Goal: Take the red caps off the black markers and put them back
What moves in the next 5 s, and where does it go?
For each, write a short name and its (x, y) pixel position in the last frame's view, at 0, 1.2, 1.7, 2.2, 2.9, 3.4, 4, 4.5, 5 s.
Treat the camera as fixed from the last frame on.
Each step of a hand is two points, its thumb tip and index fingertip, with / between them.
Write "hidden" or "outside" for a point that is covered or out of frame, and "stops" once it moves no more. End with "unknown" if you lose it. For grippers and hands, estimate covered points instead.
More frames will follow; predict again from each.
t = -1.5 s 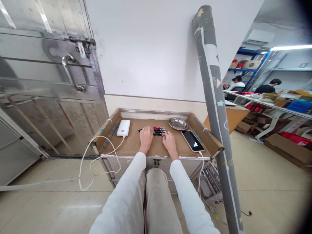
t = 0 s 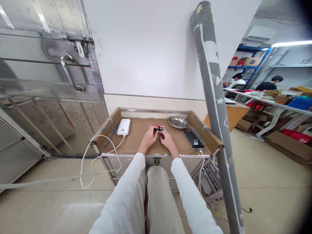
left hand: (158, 131)/(158, 129) (154, 130)/(156, 130) (157, 136)/(159, 136) (159, 135)/(159, 136) (160, 139)/(164, 138) (162, 138)/(164, 140) (156, 134)/(156, 135) (147, 132)/(147, 129) (147, 131)/(148, 127)
right hand: (161, 136)/(157, 133) (164, 132)/(161, 131) (164, 133)/(161, 132) (162, 135)/(159, 134) (167, 133)/(165, 129) (167, 133)/(164, 129) (162, 136)/(160, 132) (170, 135)/(169, 130) (168, 134)/(168, 129)

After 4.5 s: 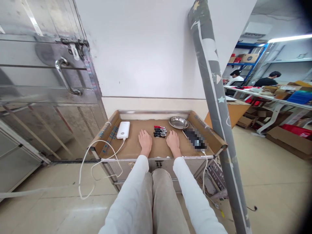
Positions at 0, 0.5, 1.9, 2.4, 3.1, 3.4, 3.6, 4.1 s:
left hand: (147, 134)/(148, 131) (147, 133)/(148, 129) (157, 137)/(157, 138) (157, 133)/(158, 133) (157, 133)/(158, 133) (158, 134)/(159, 133) (158, 134)/(158, 134) (160, 139)/(161, 137)
right hand: (171, 136)/(170, 131) (169, 135)/(168, 130) (164, 137)/(163, 137) (162, 133)/(160, 132) (162, 134)/(159, 133) (161, 135)/(158, 134) (160, 136)/(157, 135) (167, 132)/(165, 131)

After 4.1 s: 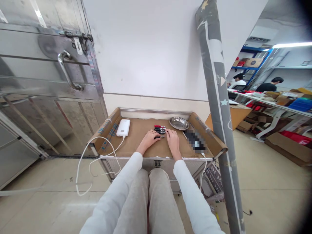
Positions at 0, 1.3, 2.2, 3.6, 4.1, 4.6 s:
black-capped marker: (160, 136) (144, 132) stops
black-capped marker: (160, 133) (160, 133) (159, 134) (147, 131) (142, 132) (143, 131)
left hand: (160, 139)/(161, 136) (154, 133)/(156, 133) (157, 135)/(158, 136) (150, 131)/(150, 131) (151, 133)/(153, 131) (158, 133)/(159, 134)
right hand: (167, 132)/(165, 131) (165, 135)/(162, 134) (162, 136)/(160, 136) (163, 135)/(159, 128) (164, 133)/(162, 131) (163, 133)/(162, 133)

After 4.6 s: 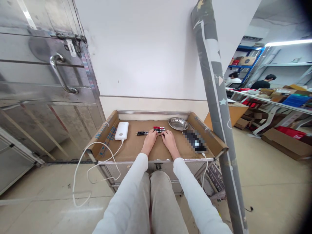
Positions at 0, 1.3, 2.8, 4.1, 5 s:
black-capped marker: (159, 132) (160, 136) (142, 135) stops
black-capped marker: (159, 130) (159, 130) (159, 131) (161, 133) (146, 133)
left hand: (157, 135)/(158, 135) (160, 138)/(159, 137) (155, 134)/(157, 133) (162, 136)/(163, 132) (148, 134)/(148, 133)
right hand: (163, 135)/(162, 135) (167, 134)/(166, 133) (163, 134)/(162, 132) (165, 134)/(164, 132) (161, 136)/(158, 129)

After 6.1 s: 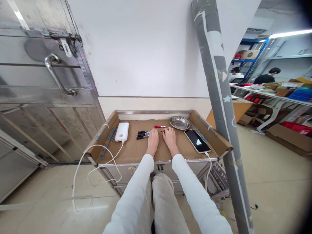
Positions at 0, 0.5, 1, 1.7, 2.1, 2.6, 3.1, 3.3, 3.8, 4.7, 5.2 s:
red-capped marker: (161, 131) (161, 132) (164, 130) (157, 132) (150, 133) (142, 140) (142, 140) (142, 140) (150, 137) (157, 130) (159, 132)
red-capped marker: (160, 127) (160, 127) (162, 127) (155, 132) (149, 133) hidden hidden hidden hidden hidden hidden
left hand: (155, 134)/(157, 132) (158, 133)/(161, 132) (162, 131)/(163, 126) (155, 135)/(157, 132) (151, 136)/(150, 134) (155, 140)/(156, 140) (156, 141)/(157, 141) (156, 140)/(157, 140) (151, 140)/(150, 138) (155, 129)/(155, 127) (157, 133)/(159, 132)
right hand: (165, 132)/(164, 132) (164, 134)/(162, 134) (165, 132)/(163, 130) (165, 133)/(164, 132) (160, 139)/(159, 130) (162, 140)/(160, 135) (162, 140)/(161, 135) (162, 139)/(160, 135) (161, 140)/(158, 134) (163, 134)/(160, 134) (161, 135)/(157, 133)

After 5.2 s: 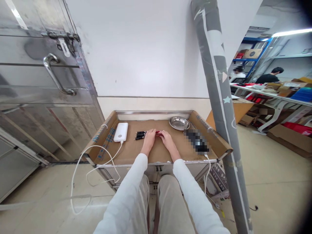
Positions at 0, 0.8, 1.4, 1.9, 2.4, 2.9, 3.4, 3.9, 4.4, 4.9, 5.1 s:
left hand: (156, 133)/(158, 133) (155, 133)/(154, 134) (151, 139)/(152, 137) (157, 135)/(156, 133) (154, 132)/(153, 129) (151, 131)/(153, 130) (155, 134)/(157, 133) (155, 136)/(158, 136) (154, 136)/(158, 136) (152, 136)/(156, 134) (152, 136)/(156, 134)
right hand: (160, 136)/(156, 134) (163, 134)/(162, 134) (162, 136)/(159, 135) (160, 137)/(158, 136) (161, 137)/(158, 135) (164, 135)/(161, 134) (169, 133)/(167, 133) (161, 137)/(158, 138) (168, 133)/(165, 132) (165, 135)/(163, 135) (163, 136)/(160, 136)

